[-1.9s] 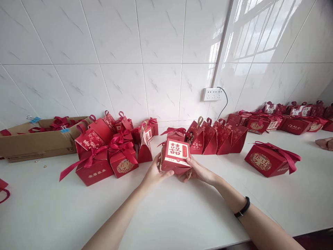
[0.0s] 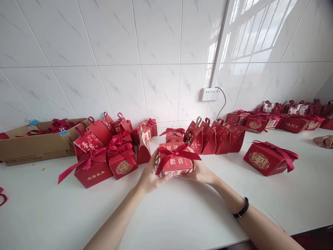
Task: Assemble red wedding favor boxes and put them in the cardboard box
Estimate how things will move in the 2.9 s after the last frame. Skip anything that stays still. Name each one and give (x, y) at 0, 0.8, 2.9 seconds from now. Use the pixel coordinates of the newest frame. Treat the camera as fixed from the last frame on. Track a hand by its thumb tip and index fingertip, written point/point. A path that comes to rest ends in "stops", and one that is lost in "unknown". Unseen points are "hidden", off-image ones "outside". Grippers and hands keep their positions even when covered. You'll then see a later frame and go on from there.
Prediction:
red favor box with ribbon bow and cream double-happiness panel: (175, 160) (175, 161) (175, 171)
left hand: (171, 174)/(159, 148) (171, 174)/(161, 149) (163, 178)/(163, 163)

